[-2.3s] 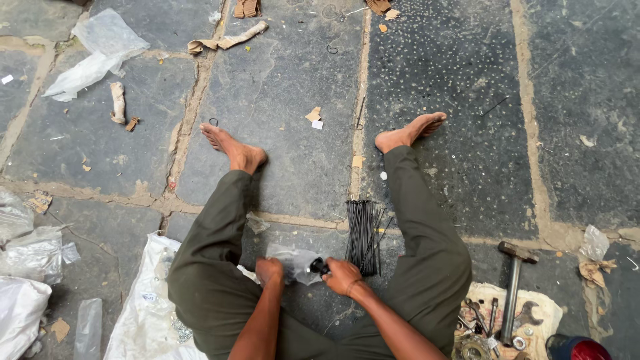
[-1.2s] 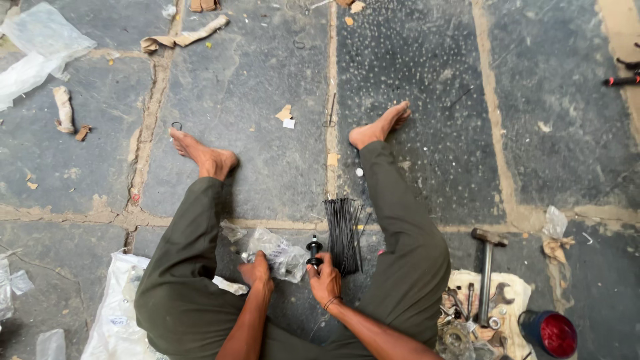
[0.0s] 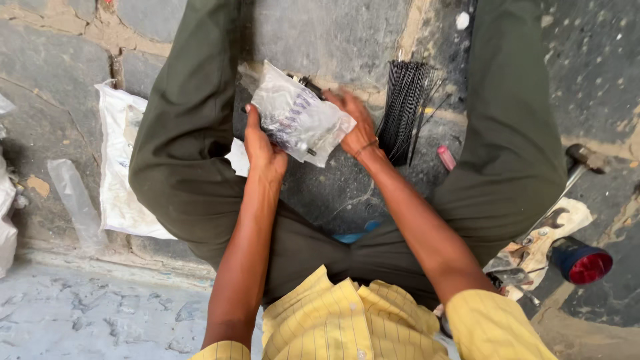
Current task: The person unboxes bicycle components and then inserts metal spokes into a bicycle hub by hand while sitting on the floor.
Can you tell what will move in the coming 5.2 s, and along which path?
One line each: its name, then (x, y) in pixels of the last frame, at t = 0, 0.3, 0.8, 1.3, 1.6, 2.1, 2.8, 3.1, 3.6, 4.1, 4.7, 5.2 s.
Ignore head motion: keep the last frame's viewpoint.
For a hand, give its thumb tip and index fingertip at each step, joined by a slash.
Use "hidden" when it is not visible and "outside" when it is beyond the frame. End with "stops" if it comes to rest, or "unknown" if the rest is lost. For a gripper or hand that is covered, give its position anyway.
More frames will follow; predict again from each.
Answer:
short black bicycle hub: (308, 86) hidden hidden hidden (300, 109) stops
long black bicycle hub: (285, 140) (292, 139) (319, 139) (320, 156) (326, 170) (350, 83) hidden hidden hidden (338, 130) stops
short black bicycle hub: hidden hidden hidden hidden hidden hidden hidden hidden hidden hidden (271, 130) (272, 114)
long black bicycle hub: hidden hidden hidden hidden hidden hidden hidden hidden hidden hidden (295, 164) (318, 171)
clear printed plastic bag: (300, 115) (298, 117) (314, 104) (319, 128) (233, 93) hidden hidden hidden hidden hidden hidden hidden
clear printed plastic bag: hidden hidden hidden (109, 153) (109, 153) (109, 153) (24, 179) outside (224, 215) (344, 164) (272, 145) (279, 129)
clear printed plastic bag: hidden hidden hidden hidden hidden hidden hidden hidden (268, 177) (341, 173) (296, 166) (311, 173)
left hand: (249, 109)/(270, 101) (249, 111)/(273, 102) (261, 85)/(268, 96) (272, 111)/(281, 119) (138, 92)/(139, 97) (70, 204)/(61, 207) (129, 152)/(128, 154) (65, 151)/(77, 165) (240, 213)/(239, 211) (337, 135)/(333, 142) (258, 95)/(267, 109) (239, 84)/(255, 87)
right hand: (329, 121)/(332, 94) (323, 152)/(323, 145) (336, 178)/(332, 172) (350, 184)/(342, 173) (375, 203)/(371, 186) (357, 113)/(357, 107) (347, 133)/(352, 122) (379, 147)/(381, 138) (271, 197)/(259, 164) (330, 160)/(337, 151) (305, 182)/(320, 185) (321, 179)/(329, 187)

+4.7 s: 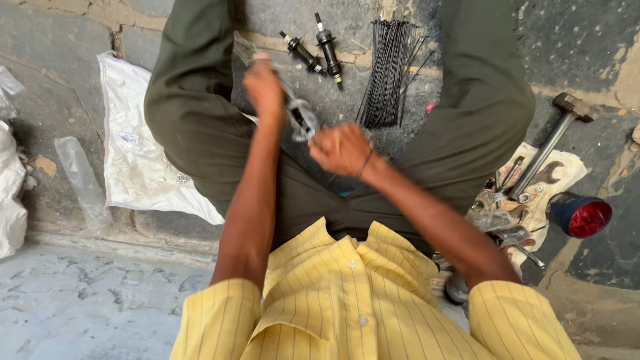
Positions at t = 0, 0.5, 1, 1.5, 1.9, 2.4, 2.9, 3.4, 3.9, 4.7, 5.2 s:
short black bicycle hub: (280, 88) (281, 77) (331, 93) (322, 112) (310, 99) (327, 85) stops
long black bicycle hub: (303, 122) (326, 132) (302, 123) (282, 114) (280, 117) (288, 116) (341, 107) (337, 131) (362, 149) (373, 110) (315, 130)
clear printed plastic bag: (278, 84) (286, 80) (329, 74) outside hidden hidden hidden hidden hidden hidden hidden
clear printed plastic bag: (304, 122) (319, 133) (276, 107) (276, 107) (273, 108) (278, 101) (341, 77) (308, 95) hidden hidden hidden
small black rubber ring: hidden hidden hidden hidden hidden hidden hidden hidden hidden (352, 140) (257, 28)
left hand: (268, 56)/(277, 72) (250, 50)/(266, 53) (308, 80)/(313, 74) outside (271, 102)/(239, 105) (279, 103)/(283, 101) (321, 109)/(305, 100) (285, 83)/(283, 86) outside (342, 140)/(341, 136) (249, 21)/outside
right hand: (313, 140)/(328, 144) (329, 140)/(337, 150) (322, 107)/(333, 83) (325, 126)/(328, 120) (324, 107)/(325, 93) (295, 112)/(297, 96) (339, 97)/(332, 80) (343, 122)/(336, 124) (358, 156)/(346, 161) (375, 99)/(357, 96) (315, 144)/(327, 137)

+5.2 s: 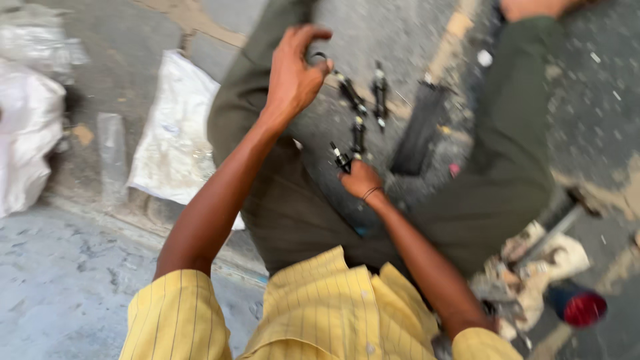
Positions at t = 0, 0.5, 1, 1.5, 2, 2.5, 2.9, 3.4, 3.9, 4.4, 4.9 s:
short black bicycle hub: (350, 92) (350, 92) (350, 92) (350, 92) (350, 71) (383, 68) (410, 104) (417, 138) (458, 157) (466, 164) (467, 161)
long black bicycle hub: (343, 161) (329, 133) (358, 121) stops
small black rubber ring: (318, 60) (340, 5) stops
bunch of black spokes: (420, 128) (420, 128) (420, 128) (420, 128) (439, 103) (459, 88) outside (576, 330) outside outside outside
left hand: (322, 58)/(317, 36) outside (205, 34)/(190, 14) (203, 115)/(190, 106) (353, 58)/(331, 62) (372, 26)/(385, 35) (403, 14)/(435, 44) (438, 113)/(451, 107) (481, 170)/(501, 151) (484, 177)/(510, 157) (492, 195)/(514, 171)
right hand: (339, 174)/(352, 170) (335, 151)/(343, 142) (385, 154)/(386, 151) (443, 111)/(456, 114) (435, 109)/(443, 113) (459, 94)/(461, 96) (584, 79)/(574, 76) outside outside outside outside

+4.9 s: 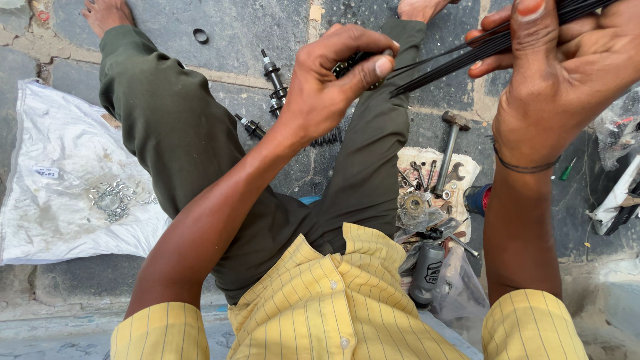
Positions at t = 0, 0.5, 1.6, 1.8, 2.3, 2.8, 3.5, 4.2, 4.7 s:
short black bicycle hub: (360, 68) (362, 67) (370, 71) (379, 82) (369, 62) (364, 64) (358, 64) (361, 64) (373, 77)
bunch of black spokes: (500, 42) (499, 42) (481, 51) (443, 47) (500, 26) (524, 20) (488, 25) (536, 27) (486, 87)
left hand: (388, 67)/(392, 50) (399, 70)/(399, 52) (400, 68)/(402, 50) (401, 71)/(403, 55) (391, 56)/(396, 47) (386, 54)/(387, 38) (387, 64)/(388, 46) (385, 58)/(386, 42) (391, 66)/(397, 52)
right hand: (533, 16)/outside (521, 19)/(509, 11) outside/(474, 1) (404, 34)/(418, 18) (500, 12)/(471, 14) outside outside (538, 4)/outside (411, 28)/(409, 19)

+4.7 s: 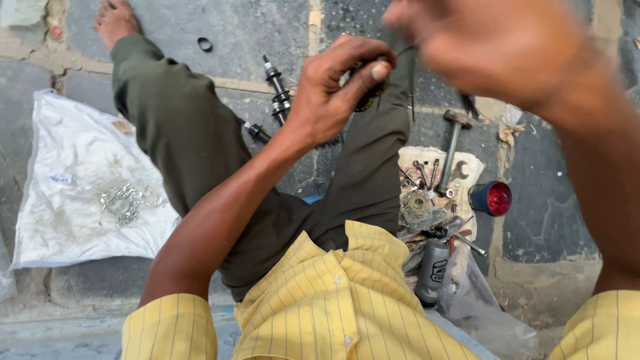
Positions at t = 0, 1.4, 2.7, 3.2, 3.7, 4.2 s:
short black bicycle hub: (366, 80) (351, 62) (349, 76) (348, 77) (346, 77) (347, 89)
bunch of black spokes: (455, 75) hidden (470, 27) (477, 30) (488, 33) (423, 58)
left hand: (381, 68)/(386, 56) (359, 51)/(368, 52) (371, 68)/(372, 56) (368, 70)/(370, 58) (368, 69)/(369, 58) (369, 76)/(370, 71)
right hand: (398, 33)/(396, 26) (464, 62)/(461, 51) (487, 56)/(484, 37) (485, 64)/(484, 40) (485, 62)/(482, 35) (396, 31)/(394, 12)

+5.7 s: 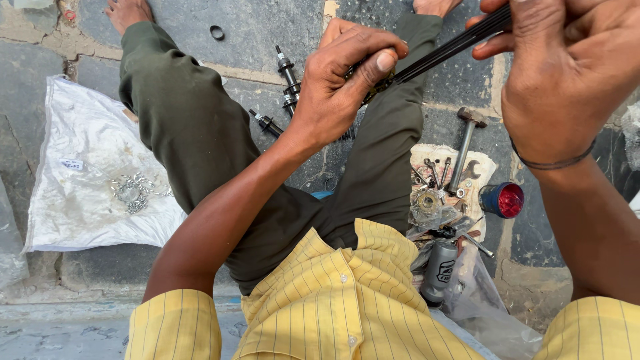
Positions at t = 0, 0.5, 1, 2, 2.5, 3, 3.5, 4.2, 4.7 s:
short black bicycle hub: (368, 76) (360, 63) (365, 71) (366, 74) (362, 69) (356, 71) (357, 75) stops
bunch of black spokes: (485, 30) (449, 40) (465, 26) (453, 30) (490, 55) (486, 97) (479, 102) (422, 89) (487, 93)
left hand: (391, 62)/(401, 50) (368, 43)/(379, 37) (393, 62)/(391, 49) (394, 64)/(399, 53) (383, 57)/(391, 46) (379, 57)/(384, 45) (378, 61)/(382, 52) (381, 61)/(384, 54) (380, 61)/(384, 57)
right hand: (502, 18)/(474, 19) (436, 36)/(420, 40) (481, 21)/(463, 16) (497, 9)/outside (525, 51)/(519, 31) (476, 91)/(503, 89) (462, 91)/(490, 96) (420, 104)/(433, 105) (484, 77)/(506, 78)

